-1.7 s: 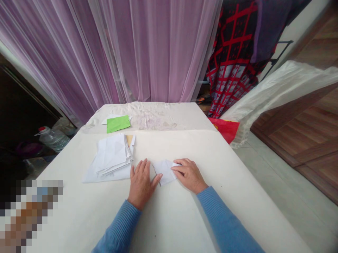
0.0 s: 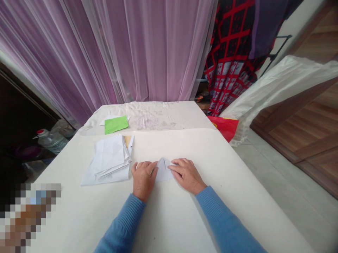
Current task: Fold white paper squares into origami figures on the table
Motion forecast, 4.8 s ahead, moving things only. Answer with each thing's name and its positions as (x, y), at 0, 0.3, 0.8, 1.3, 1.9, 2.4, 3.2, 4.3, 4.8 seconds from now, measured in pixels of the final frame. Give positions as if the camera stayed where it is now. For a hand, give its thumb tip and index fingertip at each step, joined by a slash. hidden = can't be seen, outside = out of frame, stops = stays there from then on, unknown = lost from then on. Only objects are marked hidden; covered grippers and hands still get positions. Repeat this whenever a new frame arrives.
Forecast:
left hand: (156, 167)/(158, 164) (157, 169)/(162, 164) (159, 170)/(164, 165) (160, 170)/(165, 166) (160, 171)/(165, 167) (161, 172)/(165, 167) (167, 179)/(169, 170) stops
right hand: (174, 171)/(167, 169) (174, 171)/(167, 169) (174, 171)/(167, 169) (174, 171)/(167, 168) (174, 171)/(167, 169) (173, 171)/(167, 169) (173, 170)/(166, 167) (169, 168)/(165, 160) (179, 175)/(175, 166)

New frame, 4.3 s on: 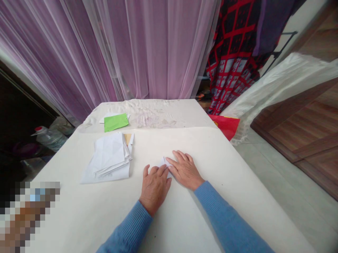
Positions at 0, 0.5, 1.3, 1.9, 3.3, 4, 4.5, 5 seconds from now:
white origami paper: (165, 163) (170, 166) (166, 165) (162, 166) (160, 168) (166, 166) stops
left hand: (169, 178)/(170, 170) (168, 176)/(170, 171) (166, 174)/(167, 168) (154, 168)/(161, 164) (149, 169)/(156, 165) (167, 180)/(170, 171) stops
right hand: (169, 166)/(166, 158) (180, 173)/(176, 164) (170, 172)/(167, 166) (164, 174)/(163, 168) (165, 175)/(163, 169) (169, 160)/(170, 146) (162, 156)/(167, 141) (162, 152)/(168, 142)

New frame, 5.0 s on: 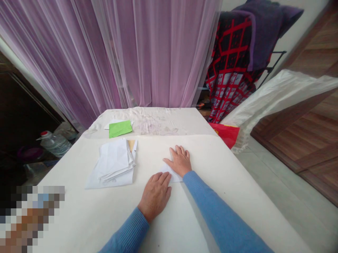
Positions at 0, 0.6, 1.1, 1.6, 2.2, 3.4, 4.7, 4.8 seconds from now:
white origami paper: (171, 172) (171, 172) (171, 173) (170, 174) (173, 174) (173, 175) (164, 176) (164, 176)
left hand: (170, 187)/(173, 176) (169, 186)/(171, 176) (165, 171)/(167, 170) (164, 170)/(168, 167) (168, 171)/(168, 168) (173, 180)/(172, 168) (153, 176)/(155, 176) (152, 175)/(153, 174)
right hand: (165, 159)/(170, 149) (175, 169)/(180, 156) (175, 180)/(171, 170) (175, 183)/(172, 171) (177, 181)/(176, 171) (177, 181)/(176, 171) (175, 173)/(173, 176) (175, 173)/(174, 176)

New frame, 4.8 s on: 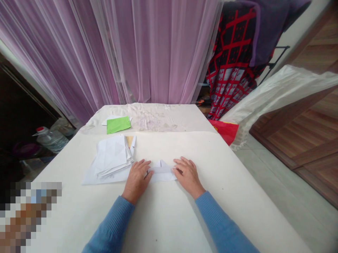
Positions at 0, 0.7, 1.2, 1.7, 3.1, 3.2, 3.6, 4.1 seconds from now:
right hand: (174, 169)/(173, 172) (174, 168)/(175, 171) (176, 171)/(170, 172) (165, 170)/(169, 172) (174, 168)/(175, 171) (175, 168)/(175, 170) (176, 168)/(175, 170) (162, 180)/(159, 172)

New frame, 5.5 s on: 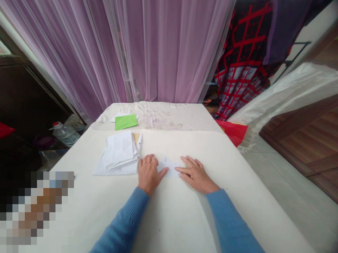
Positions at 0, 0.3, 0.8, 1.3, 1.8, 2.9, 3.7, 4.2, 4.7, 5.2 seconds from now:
white origami paper: (170, 168) (169, 168) (168, 169) (163, 167) (167, 169) (166, 168) (190, 154) (179, 170) (177, 169) (173, 167)
left hand: (166, 167)/(159, 166) (163, 167)/(159, 166) (153, 167)/(157, 166) (151, 167)/(157, 166) (150, 166)/(156, 166) (157, 168)/(156, 160) (157, 166)/(154, 153) (169, 180)/(172, 166) (171, 179)/(173, 168) (161, 172)/(165, 168)
right hand: (181, 174)/(175, 169) (182, 174)/(175, 169) (183, 172)/(177, 170) (165, 180)/(162, 170) (182, 173)/(178, 170) (175, 169)/(177, 167) (190, 160)/(185, 158) (186, 160)/(181, 157) (187, 165)/(184, 160) (191, 162)/(187, 161)

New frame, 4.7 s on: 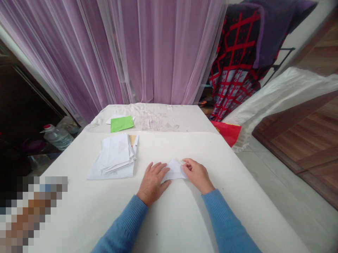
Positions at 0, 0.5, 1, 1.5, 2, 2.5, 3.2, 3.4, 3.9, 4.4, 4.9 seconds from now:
left hand: (168, 181)/(170, 170) (158, 174)/(162, 170) (175, 186)/(174, 172) (175, 187)/(175, 172) (175, 187)/(175, 171) (175, 187)/(175, 172) (175, 187)/(175, 172) (171, 180)/(170, 169) (161, 169)/(157, 163) (160, 169)/(159, 164) (161, 169)/(160, 163)
right hand: (183, 166)/(181, 162) (187, 163)/(184, 162) (180, 169)/(182, 165) (181, 169)/(180, 166) (179, 170)/(177, 170) (181, 168)/(180, 167) (180, 168)/(181, 157) stops

